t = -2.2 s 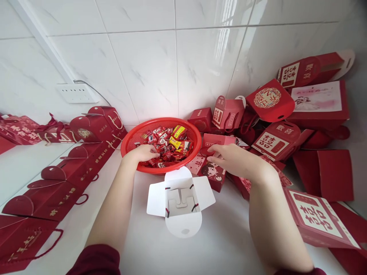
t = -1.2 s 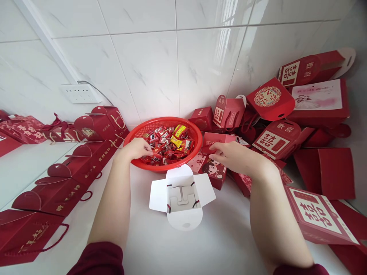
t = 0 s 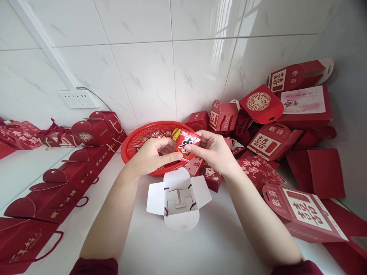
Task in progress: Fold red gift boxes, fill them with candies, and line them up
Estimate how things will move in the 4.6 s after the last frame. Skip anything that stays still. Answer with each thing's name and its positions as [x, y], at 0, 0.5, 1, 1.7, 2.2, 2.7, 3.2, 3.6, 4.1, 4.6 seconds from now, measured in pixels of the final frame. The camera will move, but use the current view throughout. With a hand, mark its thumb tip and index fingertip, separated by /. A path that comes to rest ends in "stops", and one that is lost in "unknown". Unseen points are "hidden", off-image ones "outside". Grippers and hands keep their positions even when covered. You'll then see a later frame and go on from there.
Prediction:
large red snack packet with black character: [187, 144] [185, 143] [184, 146] [184, 152] [187, 145] [174, 152] stops
left hand: [183, 155]/[182, 153] [185, 154]/[185, 149] [184, 157]/[185, 152] [179, 150]/[176, 149] [148, 150]/[146, 155] [151, 138]/[150, 139] [152, 131]/[151, 135] [162, 137]/[160, 136] [158, 141]/[159, 136] [167, 147]/[176, 136]
right hand: [186, 147]/[187, 142] [184, 148]/[184, 150] [181, 153]/[185, 155] [184, 158]/[182, 150] [190, 149]/[191, 137] [194, 143]/[191, 140] [198, 140]/[195, 141] [199, 139]/[195, 140] [199, 141]/[195, 143] [173, 163]/[168, 157]

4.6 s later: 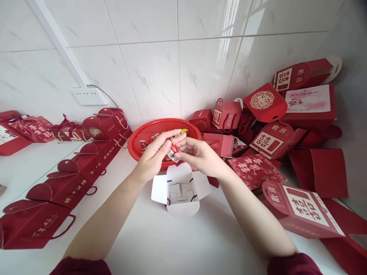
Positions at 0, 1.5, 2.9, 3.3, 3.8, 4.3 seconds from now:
red candy packet with white label: [173, 152] [183, 182] [180, 201] stops
left hand: [171, 140]/[179, 131] [180, 199]/[180, 173] [166, 158]/[166, 148] [167, 127]/[166, 126] [170, 131]/[169, 130] [171, 126]/[170, 126]
right hand: [177, 155]/[172, 150] [189, 179]/[184, 182] [198, 170]/[192, 176] [211, 158]/[203, 163] [215, 151]/[211, 158] [215, 151]/[212, 158]

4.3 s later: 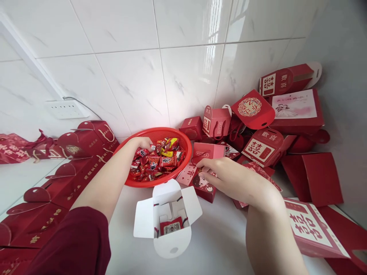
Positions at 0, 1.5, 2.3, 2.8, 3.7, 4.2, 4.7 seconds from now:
left hand: [160, 137]/[159, 137] [145, 179]/[144, 164] [147, 158]/[147, 158] unknown
right hand: [205, 171]/[203, 177] [194, 177]/[192, 179] [199, 175]/[196, 176] [201, 173]/[198, 174] stops

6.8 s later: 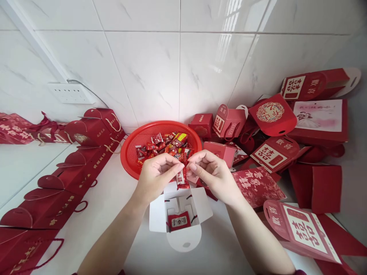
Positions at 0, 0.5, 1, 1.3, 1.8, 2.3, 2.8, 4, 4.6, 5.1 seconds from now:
small red gift box with white interior: [181, 212] [181, 212] [181, 212] [181, 212] [181, 212] [184, 213] [187, 226] [184, 230] [185, 224] [185, 224]
small red and white candy: [182, 177] [180, 168] [181, 173] [181, 173] [182, 173] [194, 182] [184, 203] [178, 223] [179, 219] [179, 219]
left hand: [183, 165]/[181, 169] [186, 170]/[184, 164] [190, 175]/[191, 178] [190, 175]/[190, 179] [185, 175]/[186, 175] [190, 209]/[185, 187] [194, 254]/[184, 204] [177, 257]/[173, 202] [156, 163]/[153, 162] [160, 154]/[156, 152]
right hand: [190, 168]/[190, 164] [188, 167]/[188, 168] [191, 171]/[190, 175] [192, 171]/[191, 175] [188, 172]/[187, 173] [196, 185]/[188, 178] [189, 205]/[187, 207] [187, 226]/[184, 232] [232, 201]/[217, 190] [222, 187]/[211, 185]

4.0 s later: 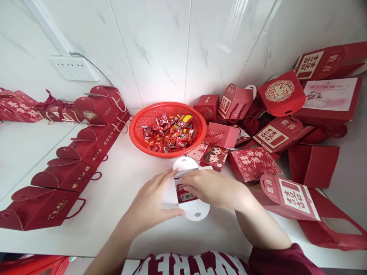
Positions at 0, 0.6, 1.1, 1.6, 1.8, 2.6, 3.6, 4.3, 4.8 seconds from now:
small red gift box with white interior: [188, 190] [190, 184] [190, 184] [190, 184] [190, 184] [190, 184] [190, 186] [189, 186] [186, 183]
orange-red wrapped candy: hidden hidden hidden [188, 139] [190, 142] [190, 140] [201, 161] [194, 167] [185, 174]
left hand: [181, 210]/[178, 170] [160, 141]/[157, 140] [164, 132]/[161, 131] [192, 141]/[187, 138] [192, 141]/[189, 140] [192, 142]/[189, 136] [194, 183]/[192, 160] [190, 198]/[184, 165] [185, 196]/[178, 164]
right hand: [191, 187]/[188, 193] [232, 163]/[220, 157] [224, 154]/[214, 153] [194, 146]/[191, 141] [199, 143]/[193, 144] [195, 144]/[191, 144] [200, 164]/[199, 160] [197, 171]/[198, 168] [213, 164]/[210, 162]

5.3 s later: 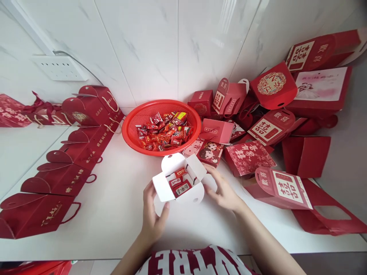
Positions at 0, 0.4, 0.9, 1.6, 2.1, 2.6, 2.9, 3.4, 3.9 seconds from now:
small red gift box with white interior: [180, 183] [182, 180] [189, 179] [190, 182] [187, 181] [172, 191] [156, 188] [108, 174] [63, 122]
left hand: [167, 201]/[157, 181] [177, 199]/[173, 175] [185, 195]/[185, 178] [181, 191]/[179, 160] [174, 180]/[184, 169] [175, 202]/[177, 179] [156, 193]/[158, 173] [85, 164]/[97, 158] [50, 111]/[37, 106]
right hand: [205, 186]/[200, 166] [197, 201]/[192, 175] [199, 183]/[198, 180] [198, 192]/[194, 178] [195, 192]/[194, 178] [185, 207]/[176, 191] [187, 207]/[178, 189] [192, 197]/[184, 184] [189, 199]/[180, 189]

